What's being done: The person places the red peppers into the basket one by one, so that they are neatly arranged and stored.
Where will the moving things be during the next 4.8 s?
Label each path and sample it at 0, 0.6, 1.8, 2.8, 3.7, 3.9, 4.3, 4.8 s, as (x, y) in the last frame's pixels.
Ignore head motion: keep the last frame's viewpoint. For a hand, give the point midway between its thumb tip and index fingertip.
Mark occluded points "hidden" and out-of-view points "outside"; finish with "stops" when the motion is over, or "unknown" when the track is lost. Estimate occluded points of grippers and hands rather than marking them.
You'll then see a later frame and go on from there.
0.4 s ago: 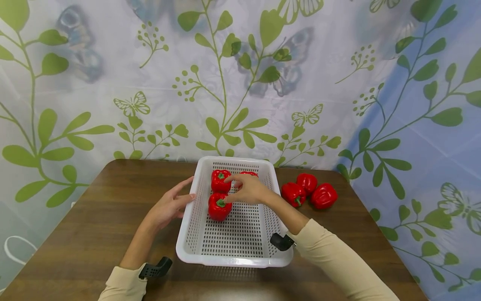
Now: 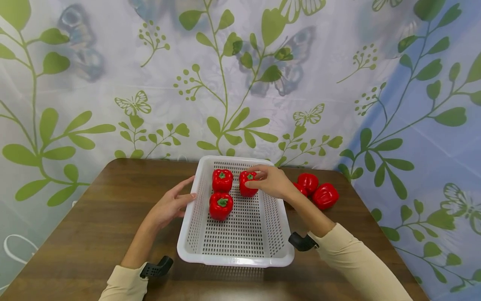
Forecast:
right hand: (250, 178) (295, 172) (341, 179) (337, 187) stops

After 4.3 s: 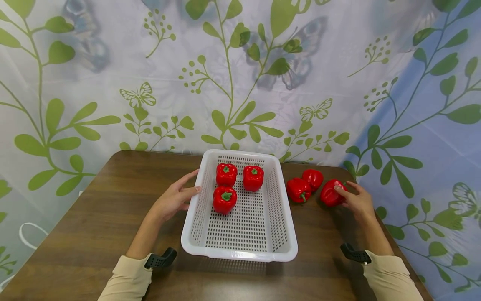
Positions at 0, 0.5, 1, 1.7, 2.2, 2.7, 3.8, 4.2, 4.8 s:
red bell pepper: (332, 193) (334, 192) (334, 181) (317, 171) (290, 171) (270, 178) (256, 197) (255, 200) (254, 202)
right hand: (347, 184) (345, 184) (341, 176) (322, 164) (295, 167) (274, 176) (260, 196) (259, 198) (259, 199)

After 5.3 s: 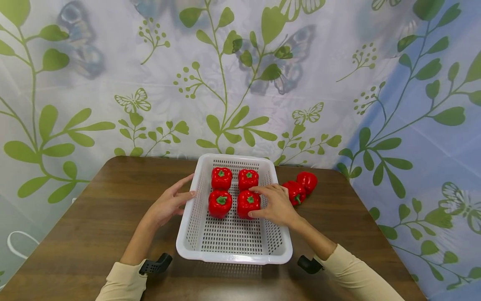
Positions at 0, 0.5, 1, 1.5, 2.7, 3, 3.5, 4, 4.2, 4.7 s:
right hand: (254, 202) (254, 202) (257, 196) (284, 181) (299, 192) (299, 193) (299, 193) (299, 190) (300, 187) (303, 179)

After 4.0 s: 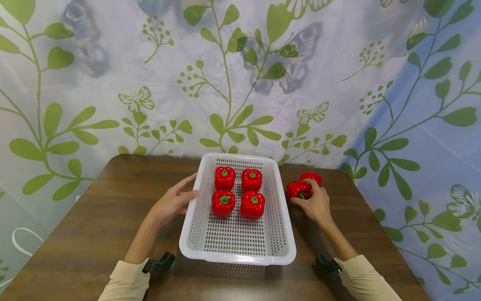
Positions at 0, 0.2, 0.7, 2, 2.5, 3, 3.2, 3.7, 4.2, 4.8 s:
red bell pepper: (298, 191) (299, 190) (303, 185) (278, 165) (257, 171) (236, 186) (231, 192) (224, 208) (221, 220) (220, 227)
right hand: (303, 190) (304, 187) (307, 179) (283, 161) (259, 168) (237, 183) (232, 189) (226, 206) (221, 219) (218, 226)

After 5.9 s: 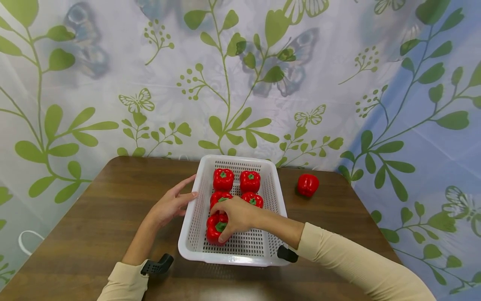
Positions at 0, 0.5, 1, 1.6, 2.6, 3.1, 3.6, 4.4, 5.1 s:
right hand: (217, 229) (220, 224) (236, 201) (276, 177) (314, 163) (313, 169) (311, 174) (311, 178) (311, 183)

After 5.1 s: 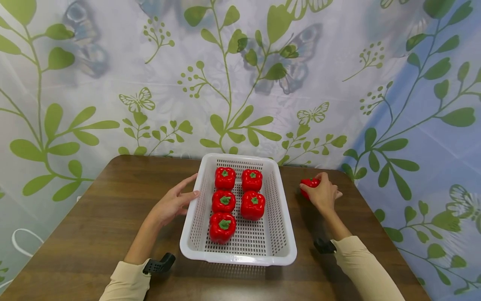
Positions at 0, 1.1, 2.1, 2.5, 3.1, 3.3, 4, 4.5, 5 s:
red bell pepper: (310, 187) (318, 186) (305, 175) (296, 173) (278, 187) (275, 192) (261, 214) (256, 222) (254, 227)
right hand: (314, 182) (324, 179) (308, 169) (299, 168) (281, 183) (276, 188) (259, 213) (253, 223) (251, 228)

